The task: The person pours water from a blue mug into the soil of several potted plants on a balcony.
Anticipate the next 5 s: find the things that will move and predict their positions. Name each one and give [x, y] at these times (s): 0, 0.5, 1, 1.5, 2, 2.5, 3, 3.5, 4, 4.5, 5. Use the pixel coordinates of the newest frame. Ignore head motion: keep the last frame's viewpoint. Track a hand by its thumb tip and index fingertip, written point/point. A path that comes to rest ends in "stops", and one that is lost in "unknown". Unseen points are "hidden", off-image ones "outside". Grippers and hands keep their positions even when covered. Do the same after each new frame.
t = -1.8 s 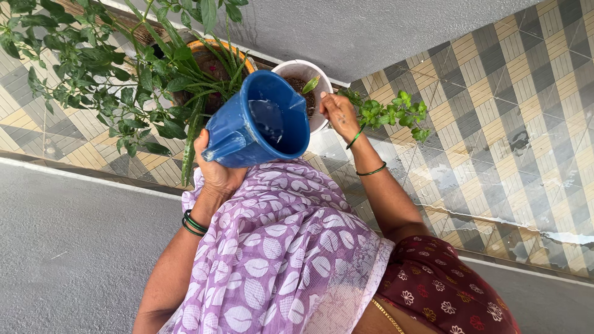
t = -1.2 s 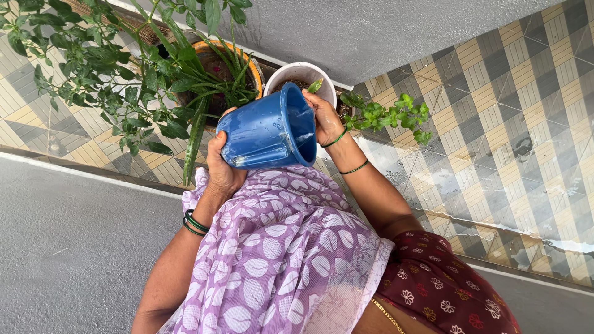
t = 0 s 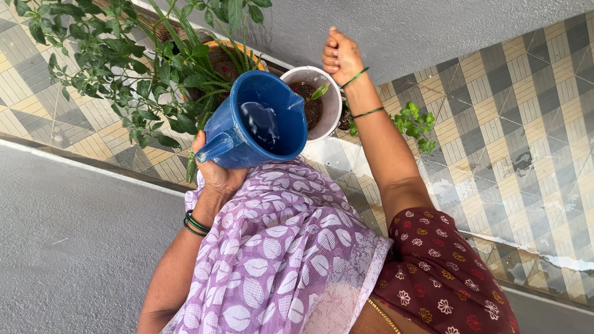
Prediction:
blue plastic mug: [255, 119] [261, 120] [262, 121] [261, 122] [268, 129] [251, 118] [252, 121] [263, 121] [270, 129] [276, 139] [261, 128]
left hand: [197, 134]/[234, 119] [203, 130]/[239, 118] [205, 133]/[241, 120] [203, 135]/[236, 120] [221, 134]/[237, 114] [194, 136]/[228, 119] [194, 138]/[231, 123] [205, 132]/[239, 120] [215, 138]/[247, 128] [232, 141]/[247, 119] [203, 142]/[237, 127]
right hand: [333, 28]/[336, 46] [354, 69]/[357, 87] [313, 100]/[310, 117] [309, 94]/[299, 106] [301, 83]/[310, 100] [291, 53]/[293, 67] [351, 47]/[340, 57] [371, 92]/[359, 99] [336, 105]/[329, 117] [309, 100]/[308, 110] [336, 87]/[342, 109]

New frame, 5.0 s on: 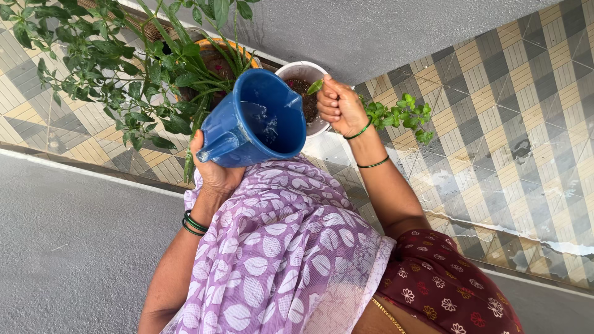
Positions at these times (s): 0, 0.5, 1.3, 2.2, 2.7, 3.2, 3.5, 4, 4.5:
blue plastic mug: [254, 118] [257, 119] [260, 120] [260, 126] [241, 119] [243, 123] [247, 122] [253, 120] [253, 124]
left hand: [196, 133]/[231, 118] [198, 131]/[232, 118] [201, 131]/[234, 118] [213, 134]/[227, 113] [184, 139]/[218, 121] [185, 142]/[219, 126] [188, 139]/[221, 123] [196, 136]/[228, 120] [196, 138]/[228, 123]
right hand: [329, 75]/[336, 97] [358, 62]/[360, 83] [349, 90]/[345, 102] [289, 79]/[296, 95] [271, 50]/[281, 66] [317, 31]/[321, 46] [343, 51]/[345, 64] [326, 102]/[333, 115] [305, 104]/[304, 121]

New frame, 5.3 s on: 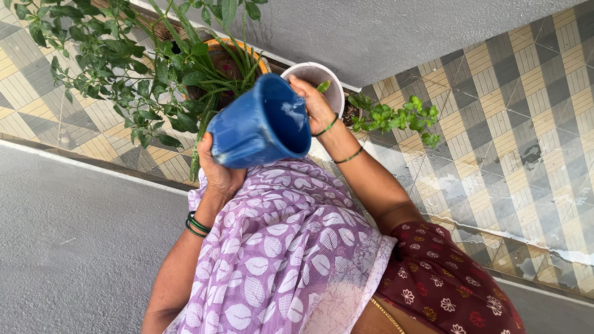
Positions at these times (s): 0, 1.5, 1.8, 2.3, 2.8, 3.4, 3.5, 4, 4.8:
blue plastic mug: [260, 122] [254, 119] [255, 119] [264, 126] [270, 127] [247, 121] [245, 122] [234, 120] [238, 118]
left hand: [205, 132]/[231, 118] [195, 131]/[229, 116] [195, 132]/[230, 118] [211, 130]/[232, 110] [223, 135]/[237, 113] [187, 138]/[223, 120] [186, 139]/[219, 120] [175, 144]/[210, 119] [181, 139]/[220, 116]
right hand: [292, 75]/[297, 92] [325, 102]/[333, 123] [320, 103]/[324, 124] [313, 95]/[304, 109] [303, 86]/[308, 99] [319, 27]/[325, 43] [333, 33]/[338, 49] [357, 85]/[361, 102] [349, 86]/[343, 102]

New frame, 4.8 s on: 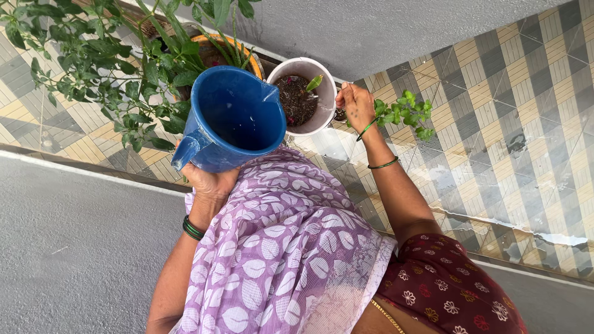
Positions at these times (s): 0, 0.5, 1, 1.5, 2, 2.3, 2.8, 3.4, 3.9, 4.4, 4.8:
blue plastic mug: [232, 120] [254, 125] [281, 125] [284, 110] [276, 108] [280, 107] [284, 117] [300, 136] [287, 116] [275, 110] [275, 110]
left hand: [174, 144]/[213, 118] [195, 135]/[222, 116] [240, 127]/[246, 101] [228, 106]/[263, 102] [220, 108]/[256, 104] [225, 107]/[260, 101] [226, 111]/[263, 112] [270, 129]/[276, 110] [239, 109]/[267, 107] [222, 108]/[252, 104] [223, 108]/[254, 105]
right hand: [344, 82]/[338, 99] [322, 95]/[313, 108] [308, 87]/[305, 99] [408, 62]/[402, 81] [452, 84]/[441, 88] [454, 92]/[452, 90] [424, 109]/[422, 108] [333, 113]/[327, 120] [367, 82]/[367, 101] [395, 80]/[392, 98] [397, 83]/[391, 100]

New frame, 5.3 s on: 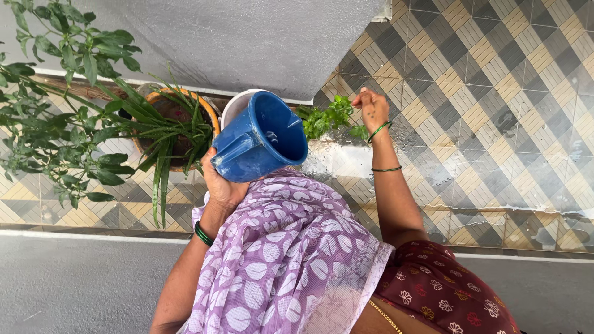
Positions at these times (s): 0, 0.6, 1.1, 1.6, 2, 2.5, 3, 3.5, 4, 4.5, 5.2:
blue plastic mug: [261, 137] [283, 149] [275, 141] [264, 137] [263, 135] [263, 138] [279, 145] [285, 153] [272, 150] [265, 145] [269, 144]
left hand: [208, 148]/[239, 138] [247, 155]/[259, 140] [228, 147]/[253, 137] [216, 147]/[242, 136] [214, 146]/[241, 134] [215, 147]/[241, 137] [242, 148]/[259, 138] [248, 151]/[267, 140] [233, 151]/[254, 143] [225, 151]/[246, 143] [226, 151]/[249, 142]
right hand: [364, 90]/[357, 101] [315, 115]/[308, 123] [330, 97]/[337, 111] [364, 79]/[365, 96] [362, 77]/[361, 95] [356, 84]/[349, 100] [330, 108]/[322, 117] [318, 112]/[323, 123] [356, 96]/[356, 112] [355, 93]/[351, 108] [343, 101]/[337, 104]

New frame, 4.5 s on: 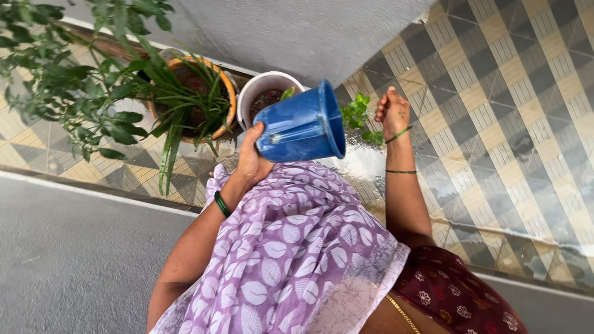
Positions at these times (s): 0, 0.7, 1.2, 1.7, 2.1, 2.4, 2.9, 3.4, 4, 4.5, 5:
blue plastic mug: [299, 124] [303, 123] [331, 132] [307, 121] [297, 119] [297, 119] [295, 119] [294, 121] [329, 139] [305, 117] [262, 111]
left hand: [259, 124]/[280, 120] [261, 123]/[283, 119] [308, 140]/[296, 106] [264, 123]/[286, 117] [253, 122]/[275, 115] [253, 123]/[273, 117] [250, 123]/[271, 118] [250, 124]/[271, 119] [310, 152]/[296, 110] [288, 134]/[265, 101] [233, 118]/[226, 116]
right hand: [393, 87]/[386, 102] [378, 94]/[371, 98] [341, 103]/[332, 112] [358, 94]/[362, 109] [388, 90]/[386, 106] [389, 94]/[388, 111] [386, 97]/[380, 115] [377, 104]/[372, 112] [334, 112]/[326, 119] [346, 108]/[338, 113] [374, 102]/[365, 111]

